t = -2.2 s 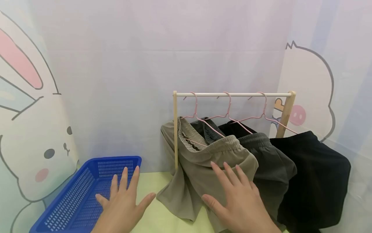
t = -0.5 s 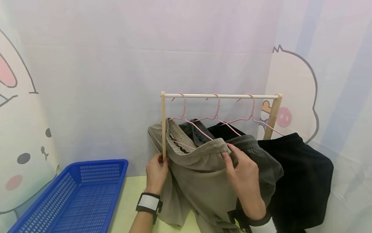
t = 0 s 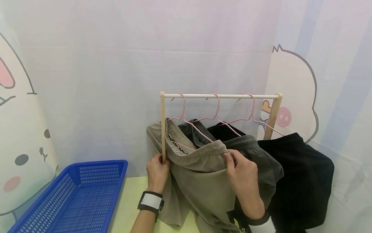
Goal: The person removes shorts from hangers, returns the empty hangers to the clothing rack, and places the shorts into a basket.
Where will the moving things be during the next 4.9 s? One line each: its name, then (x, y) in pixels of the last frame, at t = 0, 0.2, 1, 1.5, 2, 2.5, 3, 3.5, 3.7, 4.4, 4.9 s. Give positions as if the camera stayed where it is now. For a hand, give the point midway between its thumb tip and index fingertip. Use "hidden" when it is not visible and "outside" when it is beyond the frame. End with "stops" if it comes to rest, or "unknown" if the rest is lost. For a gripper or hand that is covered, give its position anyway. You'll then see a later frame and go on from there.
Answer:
khaki shorts: (195, 177) (195, 177) (197, 176) (199, 174) (203, 176) (211, 179) (226, 182) (236, 185) (239, 185) (240, 189) (225, 192)
pink wire hanger: (186, 129) (186, 129) (189, 125) (191, 124) (196, 124) (207, 125) (226, 127) (241, 129) (244, 131) (244, 134) (227, 140)
left hand: (169, 157) (169, 157) (169, 158) (169, 158) (168, 158) (169, 157) (169, 157) (169, 157) (169, 157) (162, 156) (144, 145)
right hand: (228, 153) (228, 152) (233, 148) (236, 148) (247, 149) (265, 151) (292, 153) (316, 159) (321, 162) (325, 164) (298, 159)

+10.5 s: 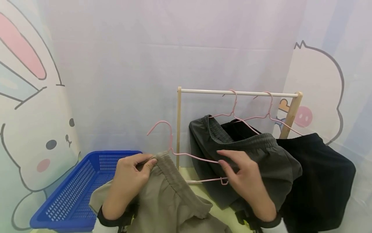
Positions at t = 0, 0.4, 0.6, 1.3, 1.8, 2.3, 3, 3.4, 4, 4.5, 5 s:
pink wire hanger: (172, 164) (182, 167) (184, 168) (194, 167) (216, 162) (228, 162) (241, 165) (243, 166) (240, 169) (249, 169) (241, 172)
left hand: (159, 160) (169, 163) (171, 164) (169, 164) (163, 165) (164, 167) (160, 166) stops
right hand: (222, 156) (206, 161) (206, 164) (216, 161) (239, 156) (252, 157) (267, 160) (269, 161) (267, 163) (277, 164) (268, 166)

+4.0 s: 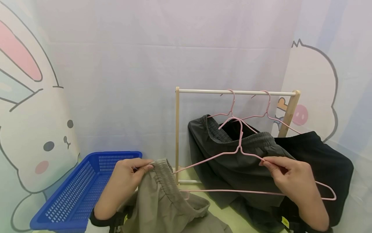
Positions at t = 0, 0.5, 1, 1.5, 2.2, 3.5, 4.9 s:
khaki shorts: (163, 206) (163, 206) (164, 206) (162, 205) (164, 206) (178, 218) (178, 218)
pink wire hanger: (239, 168) (248, 168) (240, 171) (243, 171) (264, 168) (264, 162) (246, 144)
left hand: (157, 165) (155, 164) (157, 165) (152, 162) (155, 165) (172, 156) (182, 142)
right hand: (265, 161) (275, 163) (267, 165) (271, 166) (294, 165) (292, 162) (273, 147)

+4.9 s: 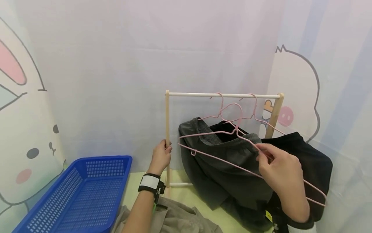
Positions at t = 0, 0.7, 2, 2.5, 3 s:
pink wire hanger: (235, 145) (199, 123) (194, 129) stops
left hand: (173, 145) (174, 145) (174, 144) (167, 145) (139, 152)
right hand: (260, 148) (220, 122) (214, 131) (215, 133) (215, 136)

